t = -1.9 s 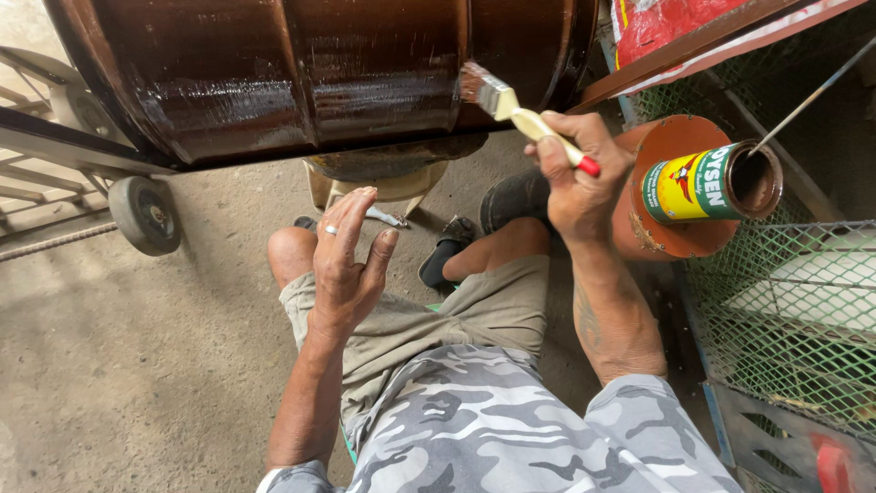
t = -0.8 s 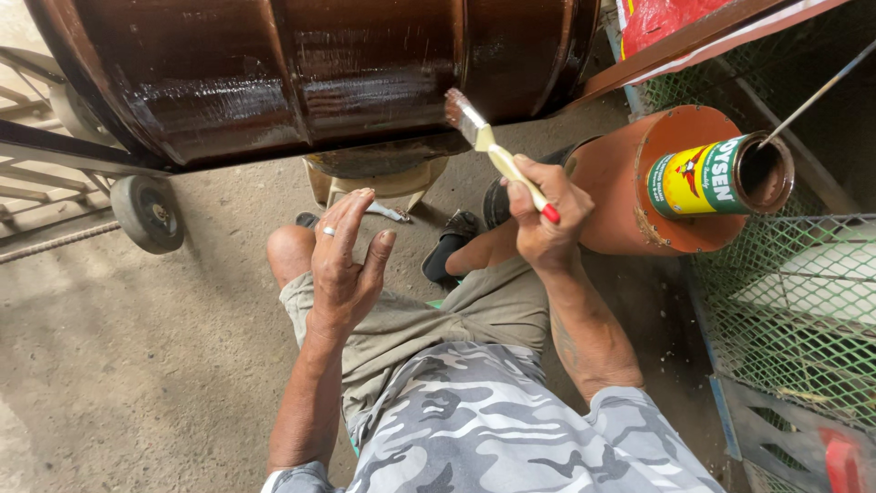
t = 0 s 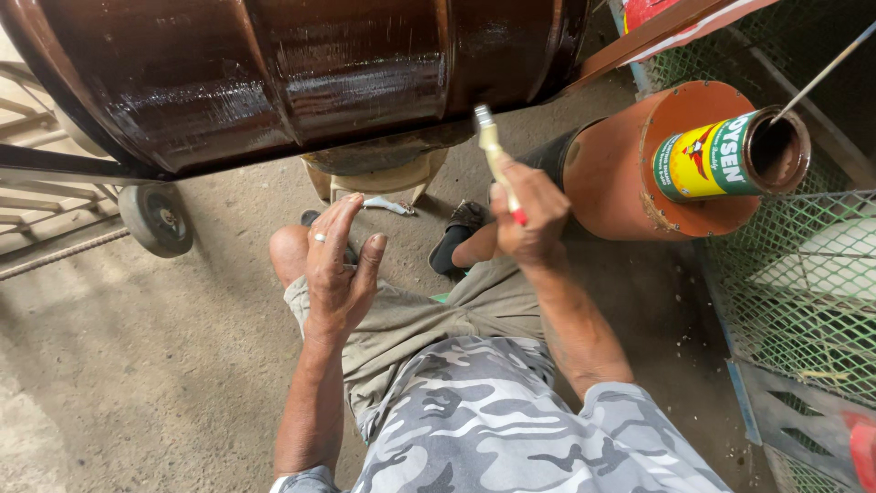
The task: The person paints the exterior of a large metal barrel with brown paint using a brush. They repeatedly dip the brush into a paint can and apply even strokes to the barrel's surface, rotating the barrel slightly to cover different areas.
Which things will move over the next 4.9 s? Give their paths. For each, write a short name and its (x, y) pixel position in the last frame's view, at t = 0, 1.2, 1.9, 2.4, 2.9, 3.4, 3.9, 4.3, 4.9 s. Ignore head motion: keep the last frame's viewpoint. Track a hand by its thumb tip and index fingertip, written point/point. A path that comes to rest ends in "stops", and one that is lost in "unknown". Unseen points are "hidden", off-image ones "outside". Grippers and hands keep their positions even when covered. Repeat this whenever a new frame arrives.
cream paintbrush with red tip: (497, 157) (502, 162) (565, 163) (445, 210) (381, 192) (441, 158) (473, 160) (381, 170) (379, 165)
left hand: (383, 236)/(359, 200) (381, 240)/(358, 204) (374, 241)/(351, 206) (369, 249)/(342, 218) (362, 258)/(334, 226) (363, 257)/(336, 226) (363, 259)/(335, 230) (353, 262)/(328, 233) (355, 263)/(330, 234)
right hand: (498, 181)/(503, 157) (499, 194)/(493, 167) (579, 179)/(576, 158) (464, 228)/(454, 209) (407, 221)/(387, 203) (456, 184)/(442, 159) (477, 189)/(468, 166) (382, 205)/(369, 182) (389, 203)/(378, 189)

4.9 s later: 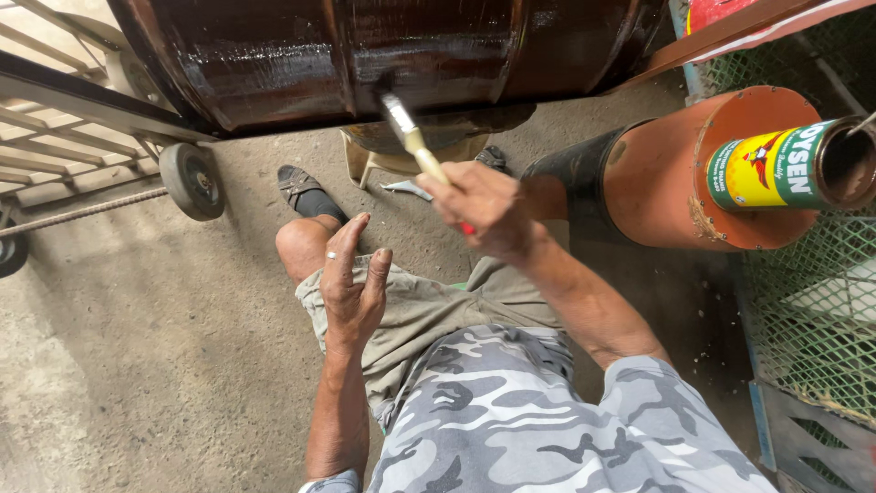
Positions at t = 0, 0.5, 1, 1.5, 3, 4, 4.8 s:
cream paintbrush with red tip: (423, 155) (522, 159) (387, 165) (433, 144) (491, 114) (365, 118) (480, 93)
left hand: (387, 251)/(365, 220) (394, 249)/(372, 218) (371, 245)/(342, 214) (346, 208)/(308, 173) (348, 228)/(314, 195) stops
right hand: (428, 194)/(419, 179) (516, 195)/(508, 171) (388, 198)/(374, 177) (444, 175)/(431, 158) (505, 144)/(490, 130) (383, 150)/(371, 138) (482, 129)/(477, 118)

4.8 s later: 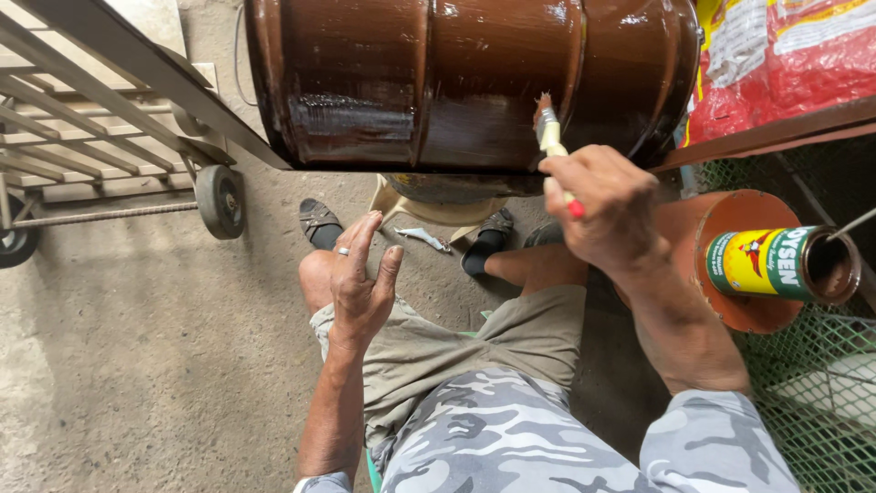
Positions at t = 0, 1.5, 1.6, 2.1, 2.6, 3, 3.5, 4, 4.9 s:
cream paintbrush with red tip: (556, 151) (542, 125) (516, 112) (467, 97) (581, 104) (634, 97) (526, 81) (523, 53) (557, 44)
right hand: (551, 181)/(549, 171) (531, 144)/(537, 143) (502, 134)/(511, 136) (476, 103)/(463, 105) (604, 114)/(587, 111) (634, 103)/(626, 108) (514, 88)/(521, 91) (547, 55)/(524, 59) (550, 47)/(550, 53)

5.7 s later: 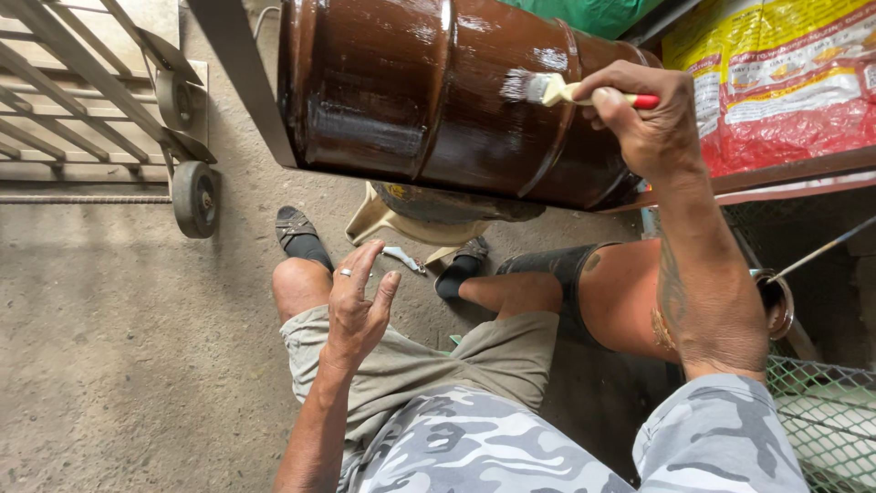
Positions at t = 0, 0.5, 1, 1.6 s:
cream paintbrush with red tip: (575, 92) (618, 101) (499, 96) (591, 128)
right hand: (599, 89)/(578, 97) (624, 101)/(617, 110) (498, 99)/(501, 104) (614, 128)/(594, 128)

